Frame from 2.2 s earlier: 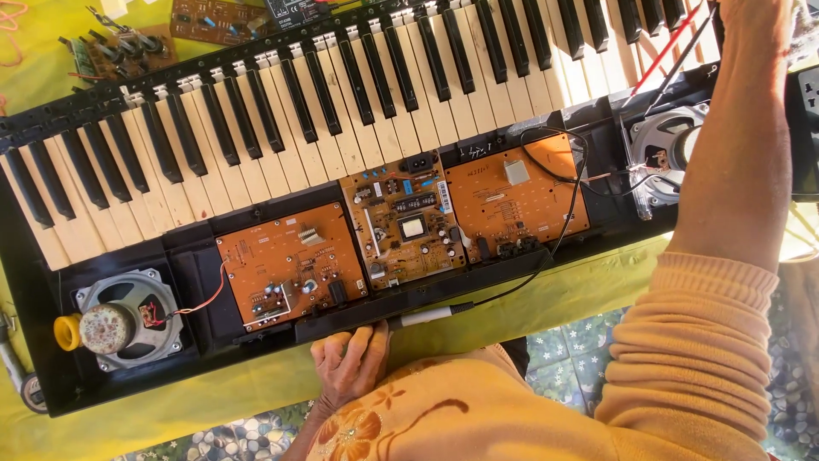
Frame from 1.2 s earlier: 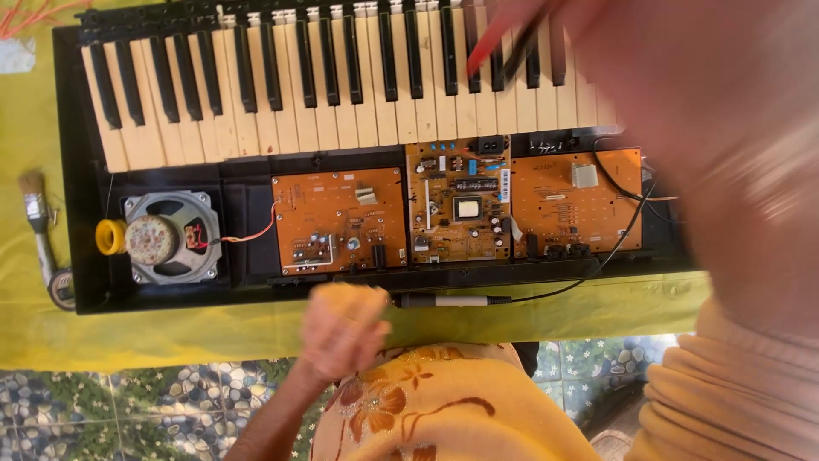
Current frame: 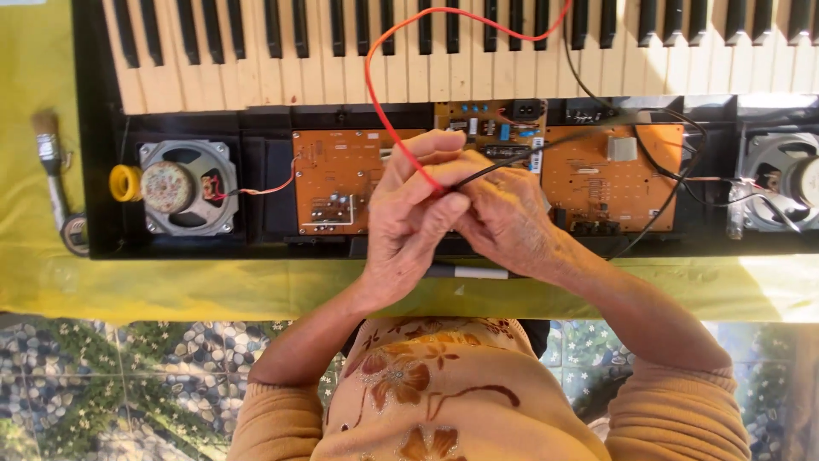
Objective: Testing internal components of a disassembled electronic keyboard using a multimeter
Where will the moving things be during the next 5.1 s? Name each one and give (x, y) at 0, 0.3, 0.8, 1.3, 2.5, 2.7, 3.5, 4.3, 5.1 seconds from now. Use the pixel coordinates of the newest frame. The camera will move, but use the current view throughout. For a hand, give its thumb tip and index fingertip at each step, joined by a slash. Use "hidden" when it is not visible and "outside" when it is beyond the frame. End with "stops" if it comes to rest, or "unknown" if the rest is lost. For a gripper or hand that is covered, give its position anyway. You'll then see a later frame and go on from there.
red multimeter probe: (438, 190) (427, 179) (280, 100) (369, 68) (394, 78) (398, 97) (394, 113) (393, 112) (367, 98)
black multimeter probe: (463, 183) (459, 174) (504, 103) (516, 92) (580, 38) (510, 88) (506, 100) (595, 57) (621, 61)
left hand: (459, 201)/(469, 165) (451, 189)/(453, 153) (261, 85)/(274, 50) (392, 69)/(387, 40) (414, 101)/(394, 72) (402, 110)/(387, 64) (391, 84)/(390, 68) (423, 104)/(386, 71) (374, 104)/(373, 80)
right hand: (447, 192)/(448, 195) (439, 188)/(447, 183) (497, 106)/(495, 98) (515, 88)/(515, 85) (558, 29)/(544, 36) (491, 100)/(501, 67) (507, 80)/(509, 70) (579, 93)/(595, 46) (596, 73)/(596, 52)

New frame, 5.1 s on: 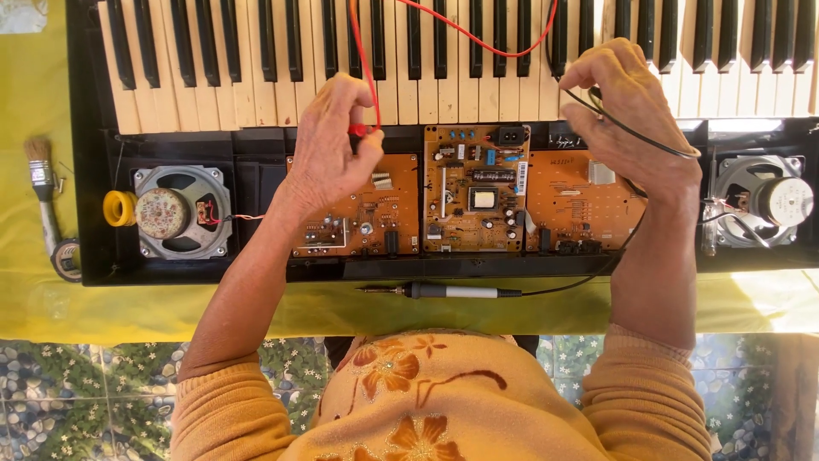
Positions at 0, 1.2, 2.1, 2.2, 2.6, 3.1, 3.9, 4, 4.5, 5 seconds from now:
red multimeter probe: (361, 131) (391, 109) (392, 122) (393, 126) (401, 131) (404, 134) stops
black multimeter probe: (596, 97) (479, 109) (494, 110) (493, 111) (473, 123) (470, 124) (465, 124) (473, 118) (486, 117) (491, 114)
left hand: (367, 135)/(367, 114) (414, 110)/(414, 105) (405, 126)/(416, 113) (410, 133)/(419, 125) (418, 129)/(425, 126) (416, 135)/(428, 120) (415, 138)/(428, 126) (415, 138)/(426, 127) (427, 140)/(436, 131) (428, 132)/(434, 125)
right hand: (574, 108)/(573, 90) (464, 113)/(465, 106) (483, 100)/(485, 104) (476, 106)/(478, 108) (456, 118)/(455, 118) (449, 123)/(450, 120) (444, 124)/(447, 121) (452, 118)/(454, 117) (460, 112)/(472, 119) (465, 112)/(471, 117)

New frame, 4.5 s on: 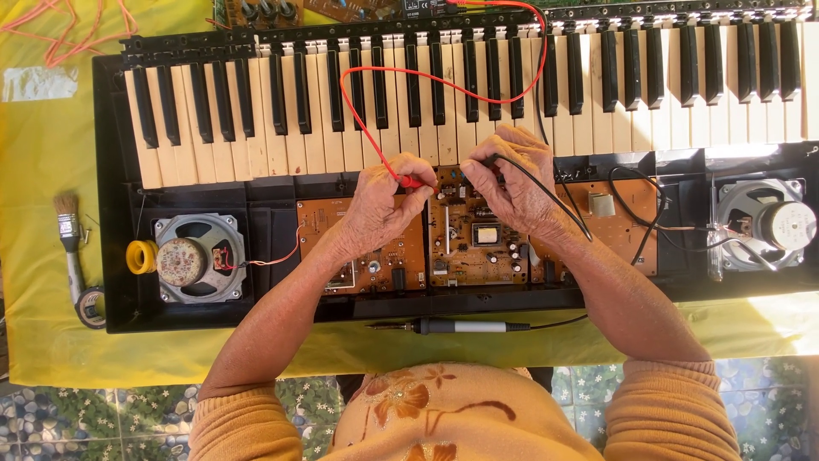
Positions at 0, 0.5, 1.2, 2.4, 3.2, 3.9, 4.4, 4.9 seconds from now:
black multimeter probe: (485, 163) (490, 159) (531, 128) (520, 150) (523, 147) (539, 150) stops
right hand: (460, 160)/(472, 165) (465, 159)/(471, 162) (505, 125)/(520, 146) (496, 162)/(514, 168) (506, 154)/(533, 168) (519, 161)/(544, 175) stops

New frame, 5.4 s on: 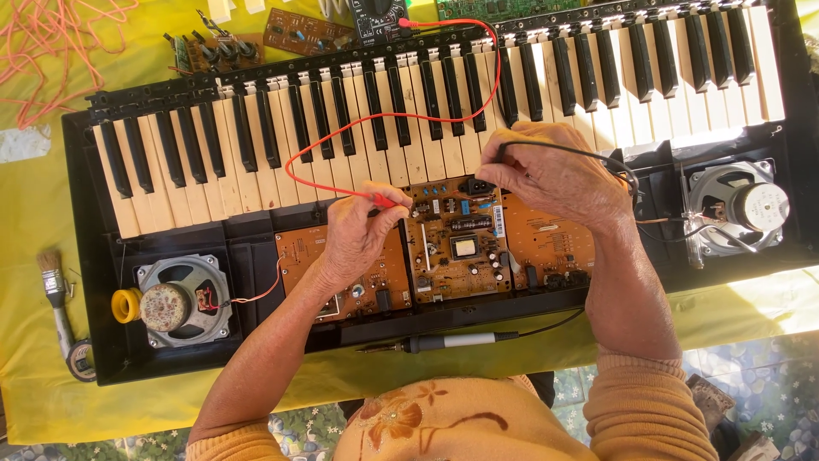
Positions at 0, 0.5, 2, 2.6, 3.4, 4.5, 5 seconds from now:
black multimeter probe: (498, 156) (435, 212) (440, 206) (458, 194) (509, 167) stops
left hand: (407, 207)/(400, 199) (388, 198)/(386, 195) (395, 204)/(391, 200) (369, 187)/(370, 184) (392, 199)/(393, 193) (399, 199)/(402, 194) (402, 200)/(404, 195)
right hand: (473, 165)/(490, 175) (415, 220)/(427, 223) (419, 233)/(422, 228) (434, 213)/(437, 215) (485, 174)/(499, 184) (485, 178)/(502, 187) (487, 175)/(505, 186)

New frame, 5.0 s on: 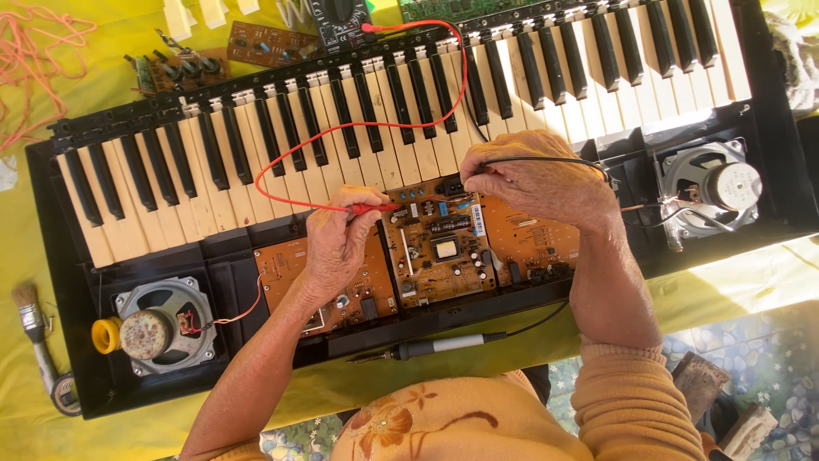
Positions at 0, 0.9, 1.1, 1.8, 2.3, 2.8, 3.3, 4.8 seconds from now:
black multimeter probe: (480, 169) (481, 169) (482, 169) (481, 169) (480, 170) (478, 171) (478, 172) (458, 187)
right hand: (456, 177)/(476, 187) (459, 176)/(478, 186) (460, 178)/(476, 186) (460, 177)/(478, 187) (459, 179)/(476, 189) (460, 177)/(474, 186) (458, 178)/(472, 187) (447, 194)/(449, 203)

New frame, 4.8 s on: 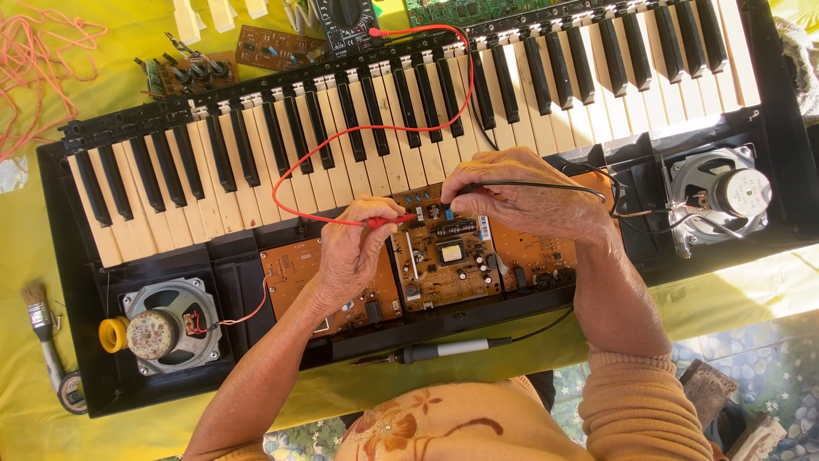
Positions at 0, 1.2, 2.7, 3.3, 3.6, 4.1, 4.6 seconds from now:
red multimeter probe: (389, 220) (394, 222) (357, 213) (351, 207) (346, 202) stops
black multimeter probe: (465, 191) (463, 191) (435, 205) (433, 220) (423, 226) stops
left hand: (392, 222)/(393, 216) (397, 223)/(400, 217) (360, 210)/(355, 206) (367, 212)/(358, 201) stops
right hand: (453, 198)/(455, 207) (447, 198)/(447, 208) (405, 224)/(428, 224) (405, 227)/(412, 209) (400, 232)/(405, 227) (401, 213)/(402, 212) (398, 213)/(403, 213)

